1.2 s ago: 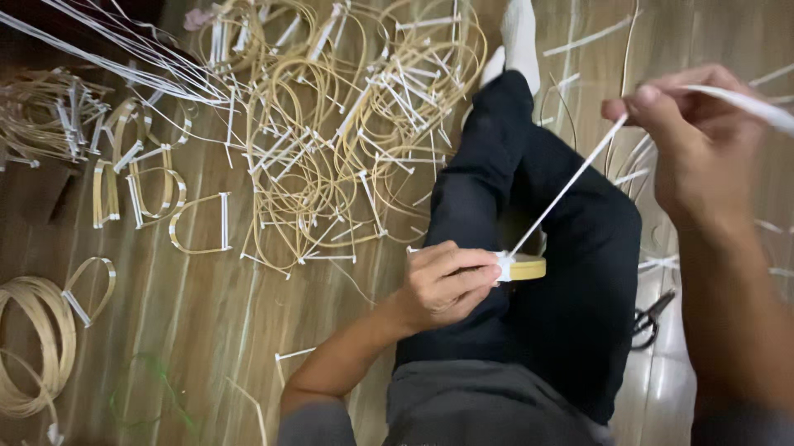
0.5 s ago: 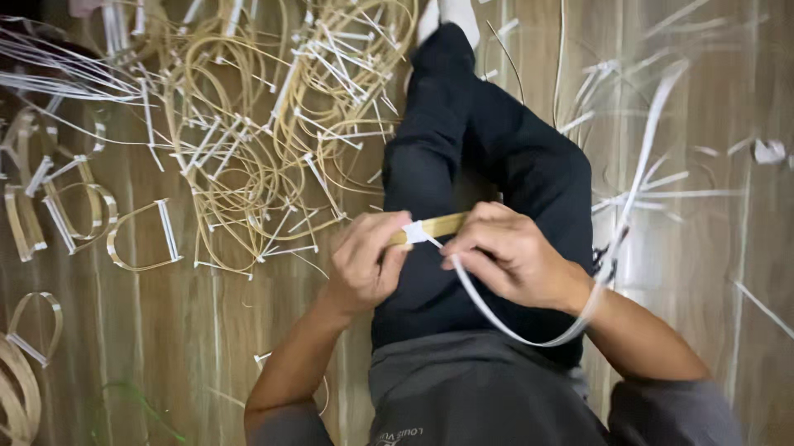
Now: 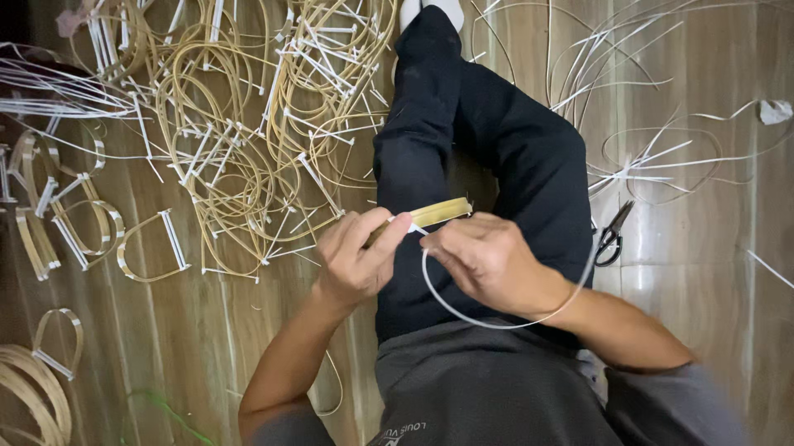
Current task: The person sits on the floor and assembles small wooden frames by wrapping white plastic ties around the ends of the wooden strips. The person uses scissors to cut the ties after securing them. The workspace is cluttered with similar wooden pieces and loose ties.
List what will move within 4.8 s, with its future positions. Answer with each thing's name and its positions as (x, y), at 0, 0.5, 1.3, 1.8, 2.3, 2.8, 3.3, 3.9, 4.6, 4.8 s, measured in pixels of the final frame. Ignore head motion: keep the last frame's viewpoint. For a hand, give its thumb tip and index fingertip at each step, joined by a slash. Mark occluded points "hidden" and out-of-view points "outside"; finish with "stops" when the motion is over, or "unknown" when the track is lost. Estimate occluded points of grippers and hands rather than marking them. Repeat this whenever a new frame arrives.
D-shaped wooden frame: (424, 217) (437, 219) (427, 220) (428, 229) (428, 214) (418, 215) (418, 220) (388, 204) (404, 202) (415, 206)
long white plastic tie: (478, 323) (486, 309) (455, 323) (419, 269) (357, 279) (320, 250) (335, 308) (296, 342) (405, 85) (363, 311)
left hand: (393, 227)/(404, 211) (432, 227)/(426, 204) (427, 230)/(413, 214) (427, 237)/(411, 211) (416, 230)/(414, 212) (415, 233)/(405, 232) (417, 240)/(405, 238) (252, 277)/(244, 275) (366, 214)/(378, 189) (402, 218)/(402, 204)
right hand: (430, 253)/(432, 247) (440, 241)/(440, 236) (456, 266)/(435, 247) (434, 198)/(427, 184) (404, 301)/(398, 292) (431, 228)/(431, 190) (429, 232)/(430, 197) (411, 205)/(413, 190) (420, 204)/(424, 193) (420, 204)/(422, 194)

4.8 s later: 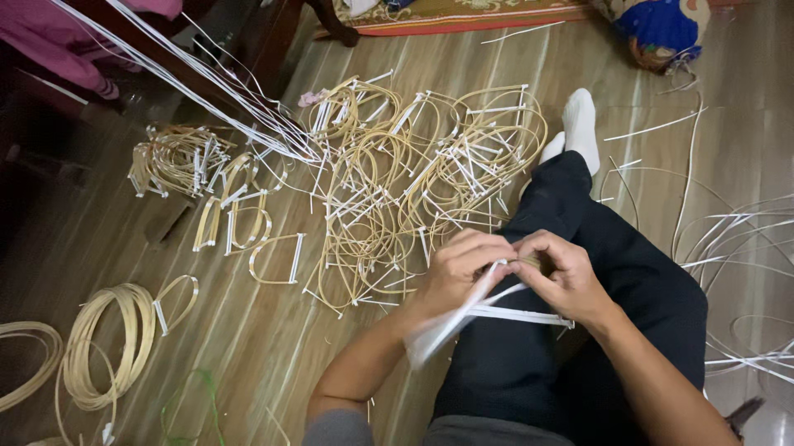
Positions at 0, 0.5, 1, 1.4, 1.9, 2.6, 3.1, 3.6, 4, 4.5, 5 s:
D-shaped wooden frame: (514, 264) (501, 252) (489, 244) (492, 249) (488, 255) (471, 261) (467, 264) (466, 272) (479, 286) (486, 290) (480, 298)
long white plastic tie: (447, 325) (297, 231) (317, 275) (334, 313) (341, 307) (361, 326) (365, 336) (372, 338) (467, 379) (489, 320) (470, 263)
left hand: (503, 265)/(508, 253) (324, 220)/(301, 202) (377, 256)/(368, 249) (468, 256)/(468, 252) (471, 262)/(469, 261) (455, 274)/(458, 268) (454, 276)/(453, 276) (449, 273)/(451, 267) (465, 274)/(462, 273) (486, 260)/(487, 261) (462, 263)/(469, 260)
right hand: (515, 269)/(519, 261) (518, 258)/(524, 253) (501, 250)/(508, 244) (499, 257)/(504, 248) (497, 264)/(500, 257) (478, 271)/(480, 262) (475, 278)/(474, 268) (476, 288)/(477, 279) (487, 295)/(491, 290) (496, 298)/(501, 298) (503, 306)/(501, 304)

